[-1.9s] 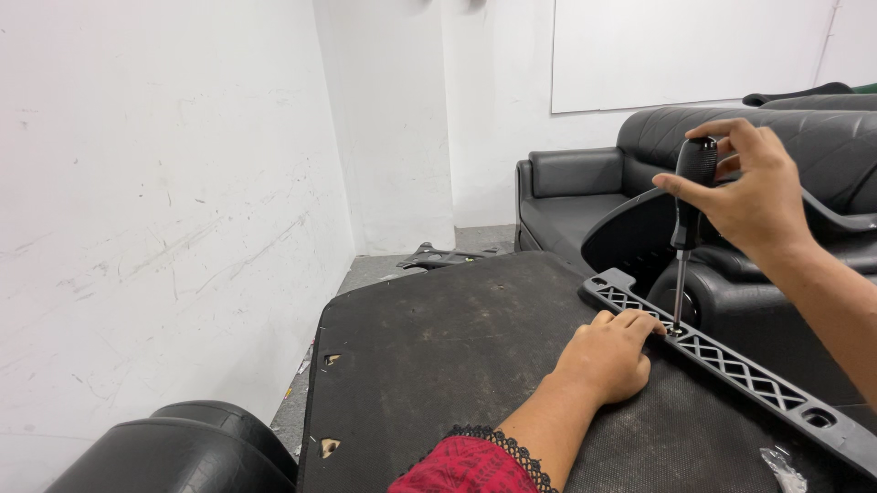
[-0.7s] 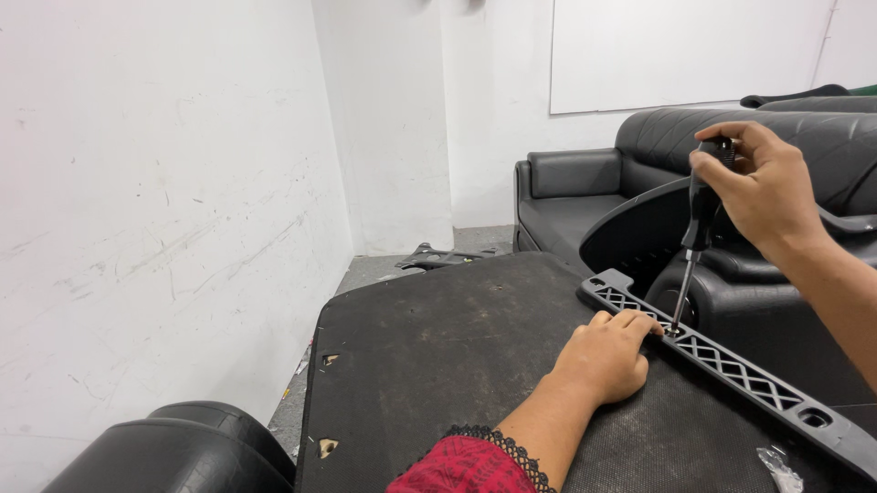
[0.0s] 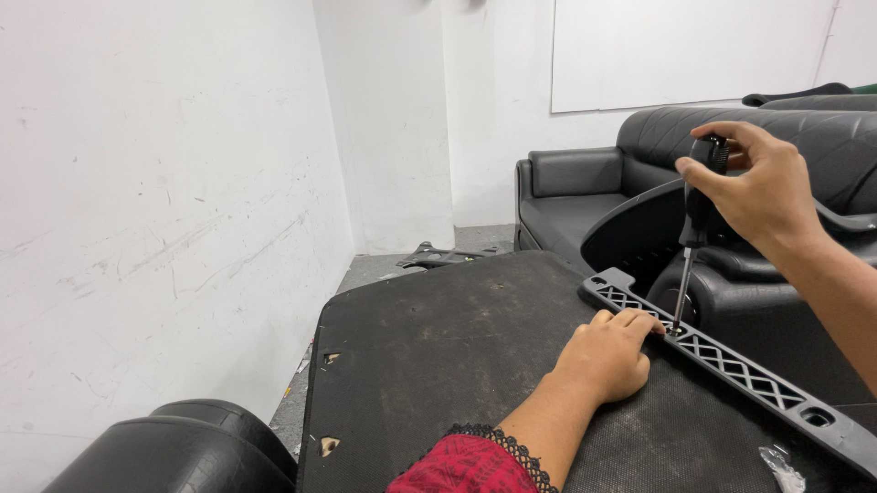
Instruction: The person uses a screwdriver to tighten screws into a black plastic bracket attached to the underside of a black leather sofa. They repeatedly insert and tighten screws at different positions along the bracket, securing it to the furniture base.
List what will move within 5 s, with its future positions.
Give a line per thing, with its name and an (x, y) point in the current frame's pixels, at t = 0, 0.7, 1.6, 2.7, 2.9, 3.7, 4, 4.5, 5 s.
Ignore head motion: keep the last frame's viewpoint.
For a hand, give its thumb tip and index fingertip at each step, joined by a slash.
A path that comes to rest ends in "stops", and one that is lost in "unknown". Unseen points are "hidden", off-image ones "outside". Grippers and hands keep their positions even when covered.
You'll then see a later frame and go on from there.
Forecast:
right hand: (684, 167)/(701, 143) (688, 168)/(700, 131) (657, 190)/(685, 135) (678, 177)/(707, 140) (676, 174)/(697, 141) (676, 173)/(701, 127) (664, 175)/(697, 137) (675, 168)/(686, 131) (671, 190)/(707, 134)

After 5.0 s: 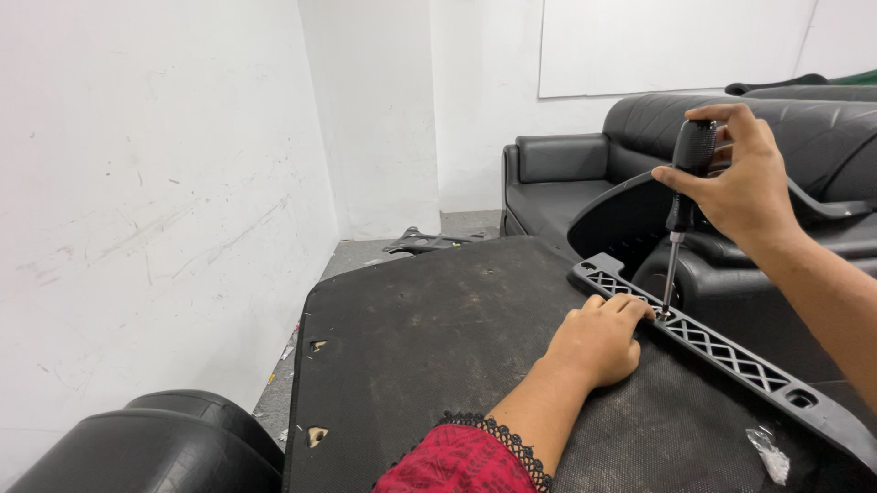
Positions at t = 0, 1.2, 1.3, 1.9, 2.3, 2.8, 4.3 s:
right hand: (659, 176)/(696, 121) (674, 200)/(715, 107) (674, 203)/(709, 107) (661, 216)/(700, 109) (668, 209)/(681, 161) (675, 195)/(674, 198) (676, 205)/(665, 208)

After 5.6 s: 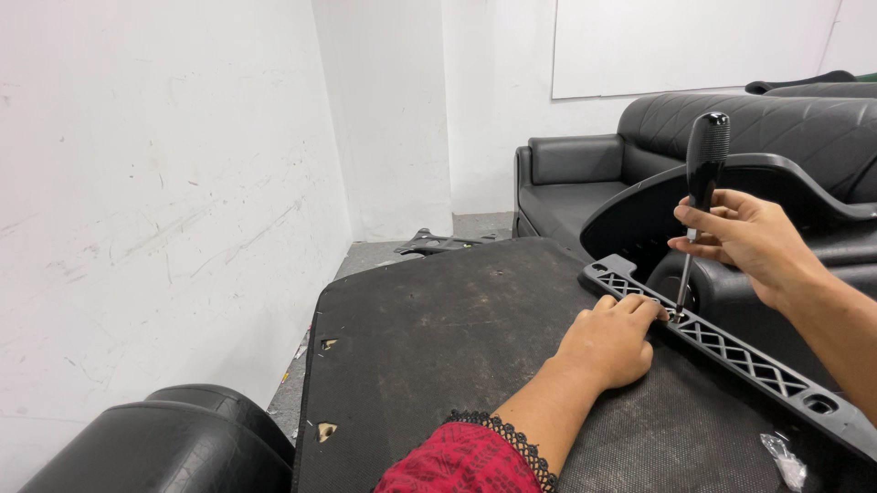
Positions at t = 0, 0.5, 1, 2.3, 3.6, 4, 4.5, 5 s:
black-handled screwdriver: (697, 208) (717, 210) (714, 209) hidden (739, 210) (717, 207) (705, 208) (705, 209)
right hand: (681, 211)/(684, 213) (701, 214)/(699, 216) (694, 223)/(709, 217) (747, 131)/(742, 139) (718, 190)/(721, 196) (692, 197)/(691, 202) (688, 222)/(746, 149) (689, 216)/(746, 110)

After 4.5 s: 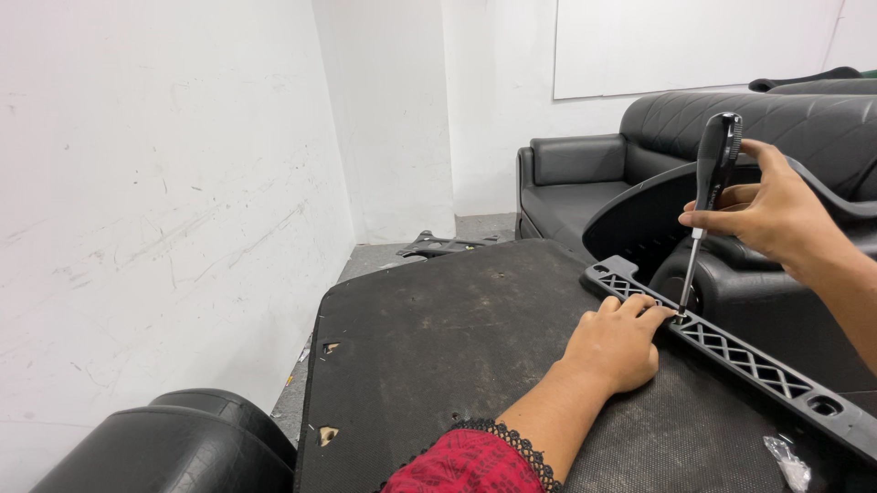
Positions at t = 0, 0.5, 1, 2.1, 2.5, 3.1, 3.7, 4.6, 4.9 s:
black-handled screwdriver: (706, 208) (706, 209) (711, 208) (701, 209) (715, 207) (763, 213) (622, 328) (599, 354) (597, 354)
left hand: (646, 343)/(666, 308) (646, 344)/(668, 310) (645, 346)/(667, 309) (647, 344)/(669, 310) (646, 347)/(672, 313) (677, 327)/(658, 297) (609, 277)/(623, 291) (605, 308)/(617, 300) (607, 310)/(616, 302)
right hand: (689, 222)/(746, 149) (690, 217)/(746, 110) (703, 213)/(754, 116) (677, 214)/(736, 108) (708, 211)/(760, 117) (757, 187)/(756, 197) (620, 336)/(626, 314) (668, 324)/(691, 317) (678, 328)/(696, 323)

